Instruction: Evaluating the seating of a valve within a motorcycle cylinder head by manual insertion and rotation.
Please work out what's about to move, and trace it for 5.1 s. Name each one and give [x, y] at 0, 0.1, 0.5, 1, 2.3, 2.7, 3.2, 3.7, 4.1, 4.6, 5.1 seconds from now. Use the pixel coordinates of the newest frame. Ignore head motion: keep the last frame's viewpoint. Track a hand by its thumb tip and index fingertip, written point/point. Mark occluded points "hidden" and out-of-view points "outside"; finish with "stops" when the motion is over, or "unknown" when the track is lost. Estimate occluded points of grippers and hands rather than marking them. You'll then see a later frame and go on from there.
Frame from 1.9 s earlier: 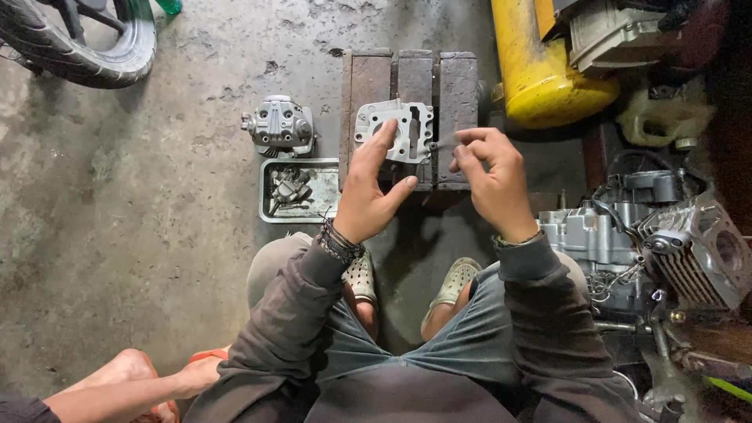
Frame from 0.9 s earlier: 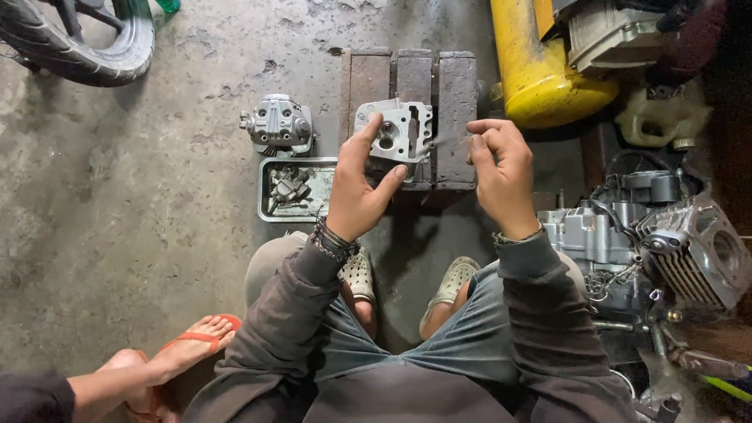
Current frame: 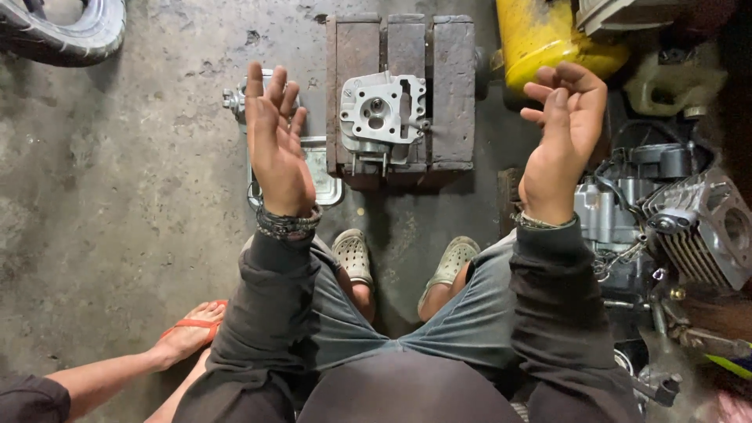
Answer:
left hand: [261, 103]/[253, 65] [269, 98]/[265, 61] [374, 136]/[376, 96] [400, 156]/[401, 158] [400, 160]/[390, 99] [392, 148]/[384, 100] [405, 160]/[395, 99] [404, 159]/[388, 93] [405, 159]/[391, 95] [380, 136]/[376, 102] [388, 140]/[379, 96]
right hand: [561, 89]/[563, 69] [559, 90]/[561, 70] [460, 127]/[459, 133] [451, 133]/[458, 88] [460, 125]/[460, 105] [464, 122]/[467, 98] [463, 122]/[461, 98] [462, 123]/[462, 94] [462, 124]/[461, 94] [471, 118]/[473, 90] [466, 122]/[466, 94]

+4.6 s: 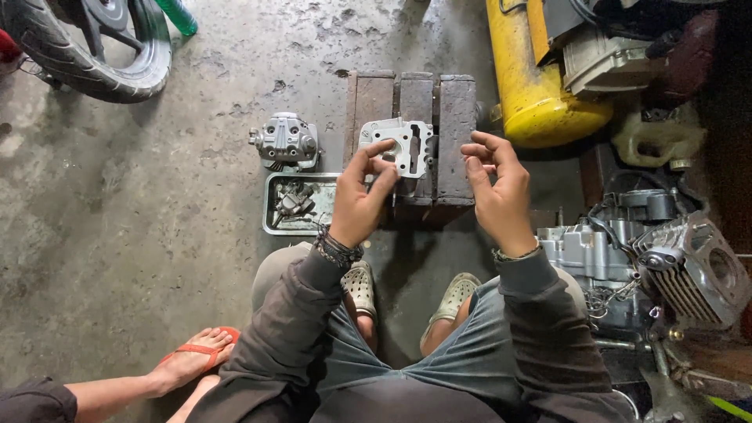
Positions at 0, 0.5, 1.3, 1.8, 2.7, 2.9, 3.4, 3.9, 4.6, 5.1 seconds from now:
left hand: [394, 169]/[392, 141] [401, 172]/[394, 136] [404, 173]/[398, 136] [405, 174]/[399, 137] [409, 179]/[404, 138] [403, 171]/[397, 144] [394, 168]/[394, 142] [402, 172]/[398, 134] [406, 176]/[401, 136] [408, 177]/[401, 137]
right hand: [472, 157]/[474, 135] [468, 160]/[468, 138] [467, 161]/[466, 138] [465, 160]/[464, 138] [463, 161]/[464, 141] [464, 159]/[465, 138] [461, 161]/[461, 141] [463, 161]/[463, 141] [456, 164]/[456, 144] [454, 166]/[451, 149]

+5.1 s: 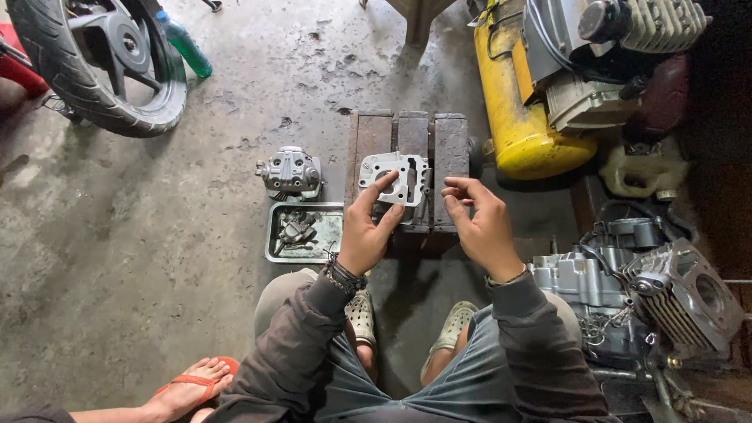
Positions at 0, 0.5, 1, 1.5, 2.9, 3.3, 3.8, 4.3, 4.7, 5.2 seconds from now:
left hand: [404, 206]/[398, 170] [424, 220]/[409, 161] [369, 186]/[372, 176] [404, 205]/[400, 171] [414, 218]/[409, 170] [388, 197]/[392, 179] [381, 192]/[389, 182] [384, 197]/[390, 180] [371, 188]/[380, 180] [403, 207]/[403, 173]
right hand: [447, 197]/[444, 181] [438, 203]/[431, 195] [459, 189]/[454, 175] [443, 201]/[447, 221] [429, 231]/[420, 246] [457, 199]/[450, 183] [462, 196]/[463, 165] [467, 193]/[473, 158] [472, 190]/[475, 161] [458, 196]/[450, 179]

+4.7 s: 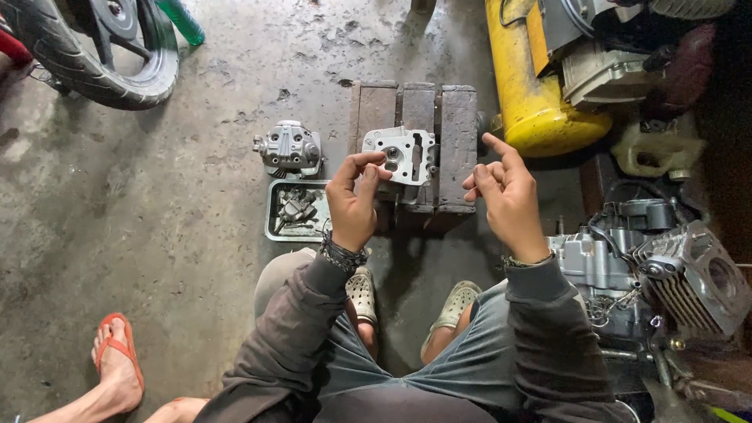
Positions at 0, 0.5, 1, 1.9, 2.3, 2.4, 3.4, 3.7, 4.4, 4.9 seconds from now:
left hand: [374, 165]/[384, 156] [408, 185]/[409, 149] [409, 187]/[408, 150] [409, 186]/[400, 148] [400, 177]/[394, 149] [397, 175]/[379, 133] [287, 151]/[315, 123] [276, 160]/[327, 122] [286, 154]/[340, 122] [303, 160]/[356, 130]
right hand: [482, 167]/[486, 136] [467, 174]/[459, 155] [457, 179]/[446, 165] [456, 182]/[453, 154] [463, 174]/[462, 176] [476, 164]/[467, 192] [563, 143]/[544, 126] [586, 147]/[524, 132] [574, 142]/[511, 128] [559, 145]/[500, 130]

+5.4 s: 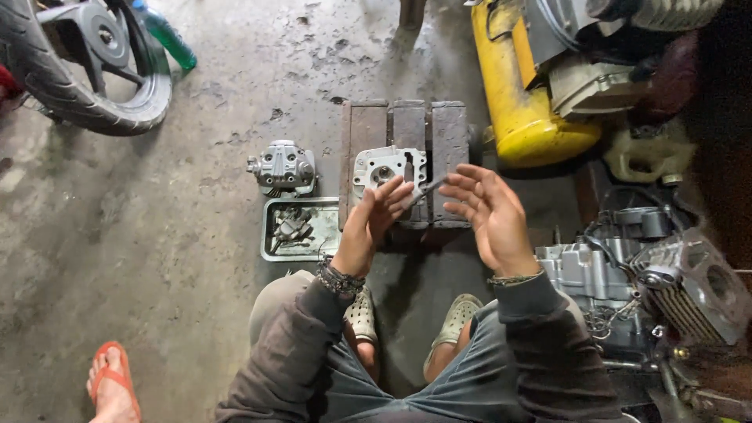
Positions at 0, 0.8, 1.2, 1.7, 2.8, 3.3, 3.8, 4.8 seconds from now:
left hand: [364, 190]/[401, 176] [369, 194]/[383, 170] [383, 198]/[403, 183] [392, 203]/[402, 189] [397, 204]/[401, 183] [396, 205]/[383, 167] [398, 206]/[401, 181] [399, 205]/[400, 178]
right hand: [489, 175]/[461, 167] [493, 175]/[470, 177] [468, 183]/[451, 185] [459, 189]/[448, 173] [462, 186]/[450, 195] [456, 190]/[448, 210] stops

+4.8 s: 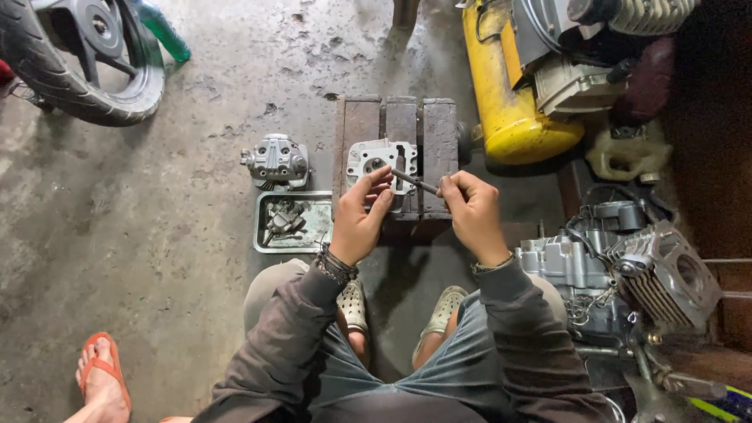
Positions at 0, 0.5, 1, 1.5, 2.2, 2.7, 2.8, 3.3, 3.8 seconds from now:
left hand: [391, 191]/[392, 166] [390, 190]/[379, 155] [395, 190]/[397, 173] [391, 191]/[393, 192] [395, 193]/[394, 174] [414, 209]/[400, 171] [418, 214]/[406, 176] [399, 192]/[391, 181] [402, 195]/[392, 165]
right hand: [446, 177]/[441, 196] [450, 176]/[446, 161] [446, 176]/[439, 166] [447, 177]/[437, 173] [447, 178]/[438, 175] [444, 178]/[442, 159] [442, 180]/[441, 152] [443, 177]/[435, 168] [443, 178]/[439, 196]

